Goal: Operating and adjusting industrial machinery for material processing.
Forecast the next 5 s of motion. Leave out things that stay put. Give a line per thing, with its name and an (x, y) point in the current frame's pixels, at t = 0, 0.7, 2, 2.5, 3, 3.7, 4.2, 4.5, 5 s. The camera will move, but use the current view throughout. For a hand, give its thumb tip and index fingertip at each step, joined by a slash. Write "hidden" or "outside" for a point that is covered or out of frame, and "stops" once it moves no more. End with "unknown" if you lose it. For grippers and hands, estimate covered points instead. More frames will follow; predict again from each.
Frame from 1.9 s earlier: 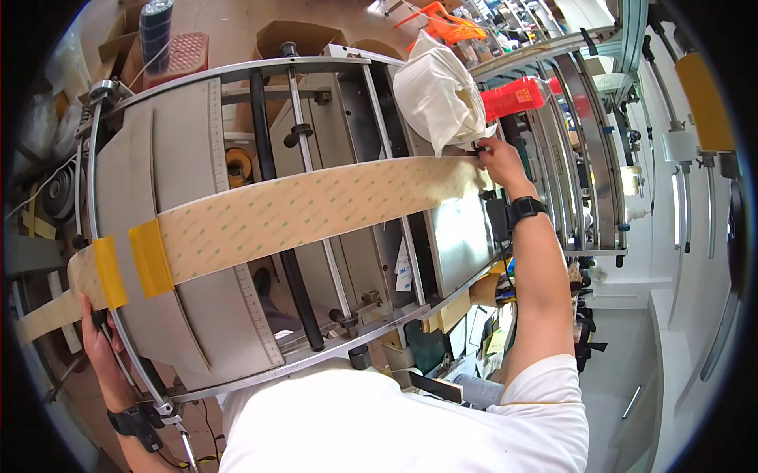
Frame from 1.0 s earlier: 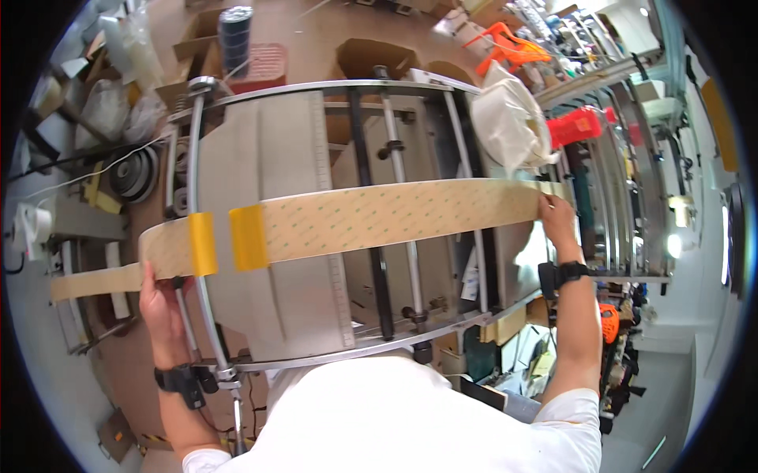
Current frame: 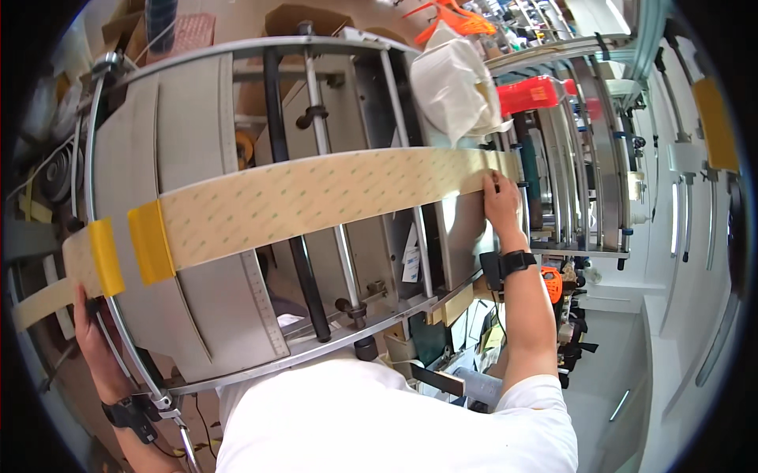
long beige adhesive strip: (302, 197) (296, 205) (315, 187) (338, 204) (394, 236) (394, 236) (394, 236) (394, 236) hidden
roll wrapped in white plastic bag: (455, 85) (455, 85) (479, 147) (502, 180) (513, 212) stops
blue and white spray can: hidden hidden hidden (524, 407) (524, 407) (511, 428) (494, 449) (496, 437) (514, 382)
left hand: (87, 302)/(90, 279) (66, 308)/(65, 286) (68, 260)/(81, 243) (67, 259)/(84, 243) (145, 313)/(148, 304) (271, 392)/(258, 382) (361, 430)/(353, 423) (457, 441)/(454, 427) (496, 397)/(494, 380)
right hand: (483, 178)/(491, 173) (481, 185)/(489, 175) (469, 178)/(490, 160) (497, 216)/(522, 201) (555, 383)/(575, 361) (500, 431)/(522, 407) (496, 447)/(511, 427) (501, 433)/(512, 415) (518, 379)/(532, 368)

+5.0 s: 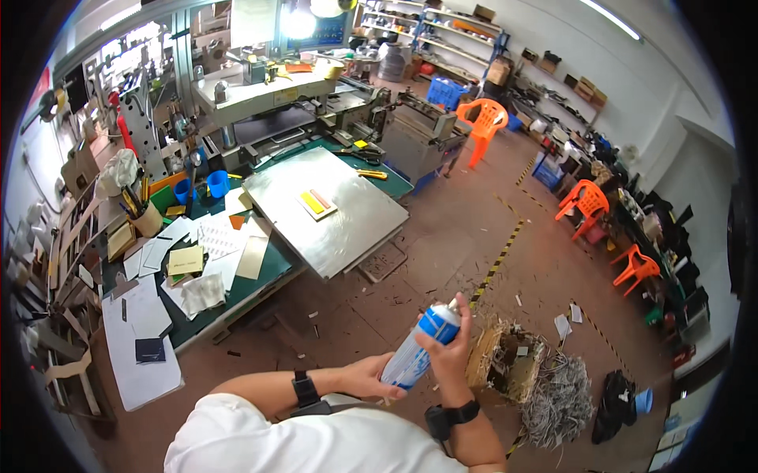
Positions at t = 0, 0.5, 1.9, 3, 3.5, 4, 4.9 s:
blue and white spray can: (420, 348) (445, 205) (406, 162) (415, 165) (390, 176) (402, 168) (364, 127)
metal die plate with handle: (324, 209) (330, 212) (336, 214) (364, 138) (374, 139) (377, 139) (321, 190)
left hand: (402, 395)/(408, 365) (328, 286)/(320, 281) (354, 285)/(345, 278) (395, 194)/(337, 164) (399, 185)/(350, 145) (401, 177)/(354, 143) (349, 226)/(292, 217)
right hand: (419, 336)/(455, 298) (439, 197)/(459, 171) (401, 160)/(408, 130) (410, 165)/(419, 133) (376, 175)/(366, 144) (388, 169)/(381, 136) (349, 119)/(340, 74)

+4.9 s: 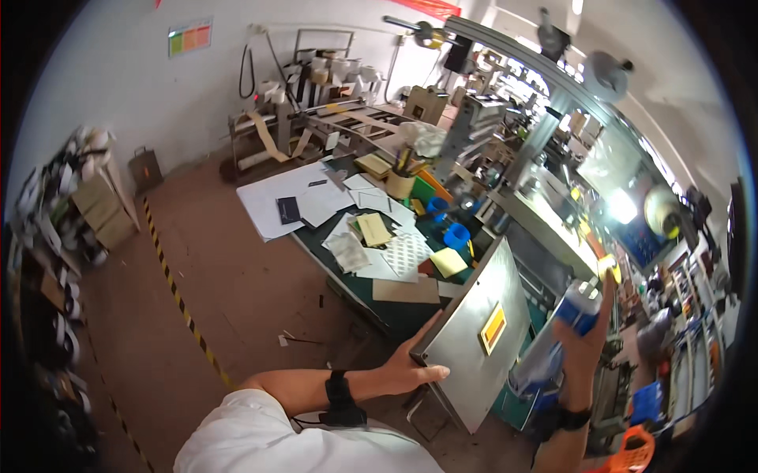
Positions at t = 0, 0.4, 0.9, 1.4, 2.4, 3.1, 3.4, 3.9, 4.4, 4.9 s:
blue and white spray can: (557, 337) (339, 177) (328, 180) stops
metal die plate with handle: (483, 333) (427, 349) (438, 318) (503, 329) (516, 350) (514, 399) (512, 371) (529, 306) (525, 294) (549, 291)
left hand: (448, 373)/(442, 313) (427, 366)/(428, 322) (428, 364)/(430, 316) (446, 360)/(460, 310) (453, 374)/(469, 393) (454, 377)/(460, 391) (464, 344)/(459, 358) (491, 276)/(481, 287) (495, 259)/(489, 268) (516, 340)/(529, 325)
right hand: (558, 317)/(598, 274) (332, 169)/(357, 145) (417, 286)/(424, 276) (396, 401)/(403, 418) (565, 429)/(532, 408) (563, 416)/(549, 413) (552, 396)/(541, 395) (554, 341)/(545, 342) (557, 318)/(545, 323) (503, 365)/(497, 359)

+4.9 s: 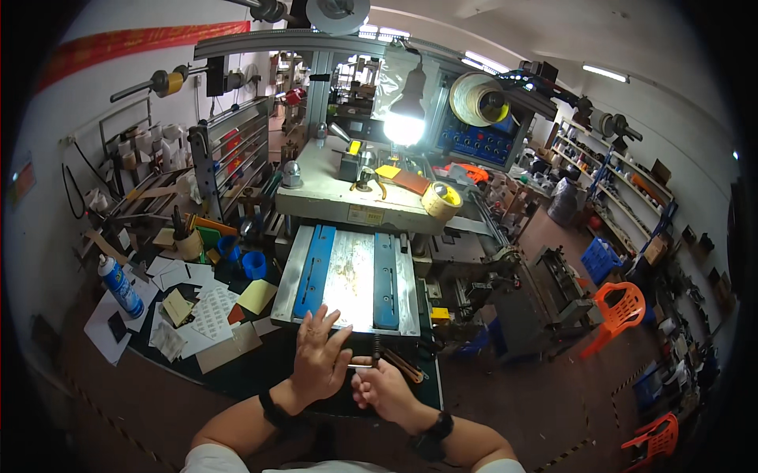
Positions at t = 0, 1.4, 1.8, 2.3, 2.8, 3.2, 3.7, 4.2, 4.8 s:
metal die plate with handle: (349, 279) (370, 239) (358, 237) stops
left hand: (344, 349)/(348, 327) (358, 227)/(359, 199) (362, 224)/(359, 197) (257, 245)/(256, 233) (412, 432)/(411, 431) (546, 401)/(543, 401) (562, 322)/(561, 326) (527, 302)/(524, 300) (527, 301)/(517, 302)
right hand: (357, 375)/(352, 369) (398, 243)/(411, 249) (401, 272)/(399, 292) (485, 373)/(481, 385) (508, 443)/(505, 448) (527, 449)/(522, 454) (559, 360)/(554, 365) (519, 258)/(506, 257) (494, 250)/(480, 249)

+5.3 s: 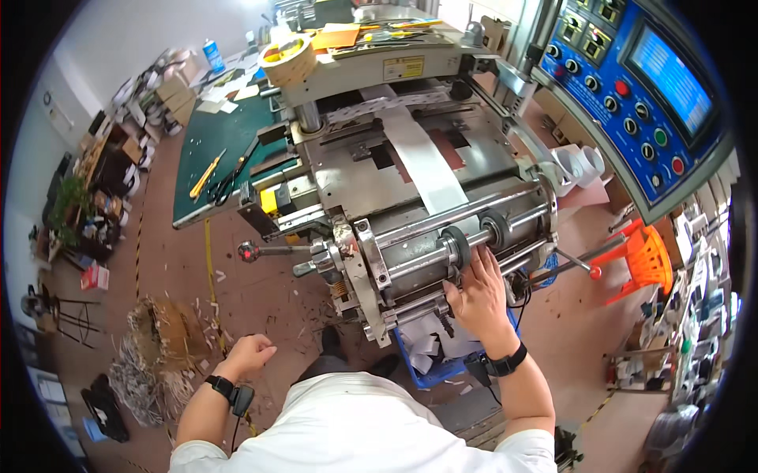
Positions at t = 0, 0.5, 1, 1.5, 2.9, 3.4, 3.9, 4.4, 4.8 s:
left hand: (273, 350)/(268, 346) (279, 376)/(275, 374) (301, 341)/(298, 342) (321, 347)/(319, 352) (325, 378)/(324, 383) (326, 385)/(326, 390) (310, 374)/(310, 380) (287, 304)/(288, 310) (254, 267)/(258, 272)
right hand: (449, 284)/(465, 257) (452, 288)/(465, 264) (486, 312)/(497, 300) (564, 319)/(562, 312) (603, 299)/(601, 294) unknown

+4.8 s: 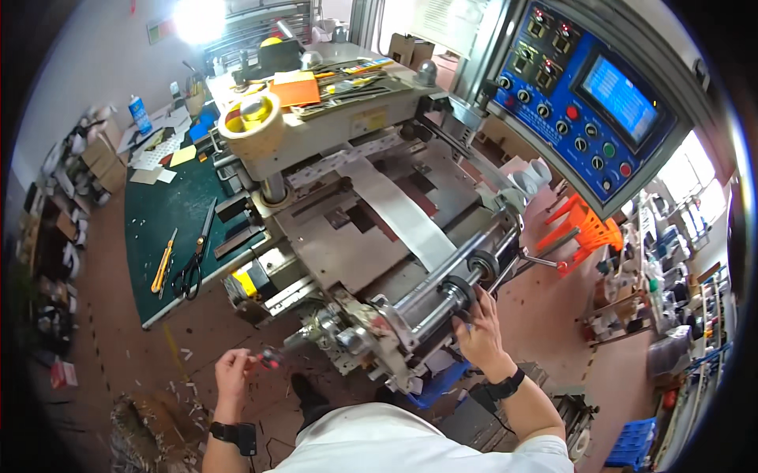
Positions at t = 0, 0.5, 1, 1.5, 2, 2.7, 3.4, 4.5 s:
crank handle with worn red knob: (277, 354) (277, 354) (272, 325) (275, 328) (268, 324) (322, 389) stops
roller lever with red ball knob: (550, 263) (550, 263) (550, 263) (550, 263) (550, 263) (545, 262) (532, 268) (525, 284)
left hand: (242, 351)/(248, 355) (253, 314)/(255, 310) (273, 313)/(261, 315) (279, 338)/(271, 344) (281, 347)/(264, 345) (450, 400)/(447, 383) (429, 342)/(433, 319) (265, 373)/(273, 388)
right hand: (457, 320)/(462, 296) (442, 331)/(452, 296) (442, 328)/(451, 293) (440, 327)/(447, 292) (439, 328)/(446, 292) (549, 262)/(557, 249) (537, 278)/(538, 278) (466, 325)/(461, 329)

